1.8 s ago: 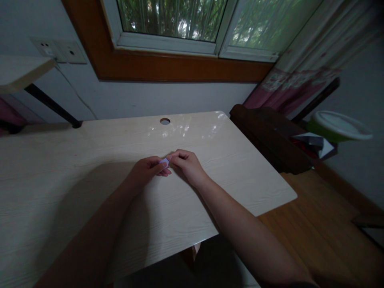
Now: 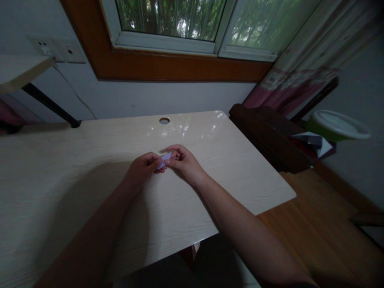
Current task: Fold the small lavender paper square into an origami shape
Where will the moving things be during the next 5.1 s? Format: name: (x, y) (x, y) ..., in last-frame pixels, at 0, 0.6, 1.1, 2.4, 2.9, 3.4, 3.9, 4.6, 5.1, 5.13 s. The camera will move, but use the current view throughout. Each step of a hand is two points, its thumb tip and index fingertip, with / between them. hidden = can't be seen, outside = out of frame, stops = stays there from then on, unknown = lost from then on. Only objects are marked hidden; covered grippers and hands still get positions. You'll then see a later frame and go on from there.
right hand: (166, 162)/(167, 150) (166, 162)/(169, 152) (166, 162)/(170, 150) (173, 152)/(172, 147) (169, 155)/(171, 149) (170, 154)/(170, 153) (168, 153)/(168, 151) (167, 156)/(170, 151) (171, 153)/(175, 146) (172, 152)/(176, 145)

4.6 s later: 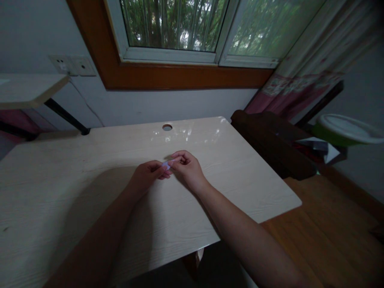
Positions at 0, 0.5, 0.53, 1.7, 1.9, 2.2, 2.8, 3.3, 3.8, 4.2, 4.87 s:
small folded lavender paper: (166, 166) (168, 163) (168, 163) (161, 161) (161, 161) (158, 163) (161, 171) (161, 176) (163, 171) (163, 167) (165, 164)
left hand: (169, 167)/(169, 172) (167, 166)/(167, 170) (166, 166)/(166, 170) (161, 159)/(164, 168) (162, 161)/(162, 169) (161, 161)/(159, 168) (164, 167)/(161, 178) (165, 173)/(158, 182) (164, 172)/(164, 180) (161, 170)/(158, 178) (162, 169)/(161, 173)
right hand: (170, 163)/(173, 157) (174, 159)/(178, 153) (175, 159)/(178, 152) (169, 167)/(167, 168) (168, 170)/(164, 171) (166, 173)/(162, 171) (167, 168)/(161, 166) (166, 173)/(161, 172) (171, 167)/(165, 166) (168, 171)/(162, 168) (167, 171)/(164, 170)

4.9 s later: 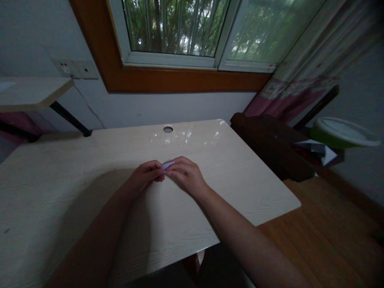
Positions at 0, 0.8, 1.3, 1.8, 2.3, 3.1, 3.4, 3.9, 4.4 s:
left hand: (164, 170)/(163, 175) (165, 167)/(161, 165) (166, 170)/(165, 168) (168, 170)/(166, 169) (168, 172)/(167, 169) (168, 168)/(162, 163) stops
right hand: (168, 173)/(166, 171) (171, 168)/(168, 167) (171, 169)/(170, 166) (173, 166)/(171, 166) stops

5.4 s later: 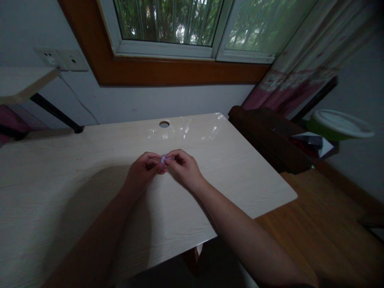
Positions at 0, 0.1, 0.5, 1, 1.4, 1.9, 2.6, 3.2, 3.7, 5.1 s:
small folded lavender paper: (163, 160) (163, 160) (164, 160) (164, 160) (163, 157) (165, 158) (164, 158) (168, 156) (171, 153) (164, 159)
right hand: (166, 161)/(166, 158) (166, 161)/(167, 158) (166, 160)/(168, 157) (166, 160)/(167, 157) (168, 158)/(169, 154) (168, 160)/(171, 155) (170, 156)/(175, 145) (168, 158)/(175, 146) (172, 154)/(178, 144) (165, 161)/(167, 157)

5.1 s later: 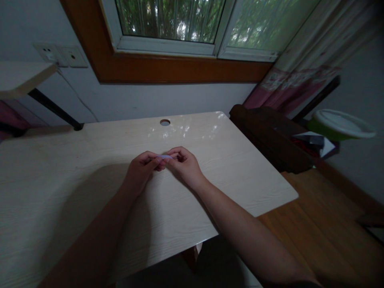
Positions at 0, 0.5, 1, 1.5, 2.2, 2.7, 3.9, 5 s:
right hand: (165, 159)/(168, 155) (165, 159)/(169, 156) (166, 159)/(169, 156) (166, 159)/(169, 156) (165, 160)/(168, 157) (167, 159)/(170, 155) (171, 155)/(174, 148) (167, 159)/(171, 164)

